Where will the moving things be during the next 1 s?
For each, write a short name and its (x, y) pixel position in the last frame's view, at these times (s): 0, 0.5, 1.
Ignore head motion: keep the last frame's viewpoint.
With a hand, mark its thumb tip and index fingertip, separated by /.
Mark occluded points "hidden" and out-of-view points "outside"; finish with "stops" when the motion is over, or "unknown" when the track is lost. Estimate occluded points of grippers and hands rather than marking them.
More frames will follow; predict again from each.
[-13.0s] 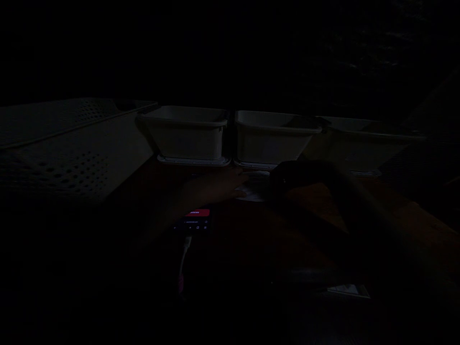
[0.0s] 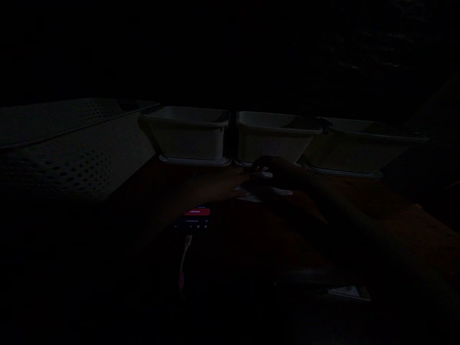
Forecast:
right hand: (260, 179)/(252, 171) (259, 183)/(254, 182) (263, 180)/(255, 182)

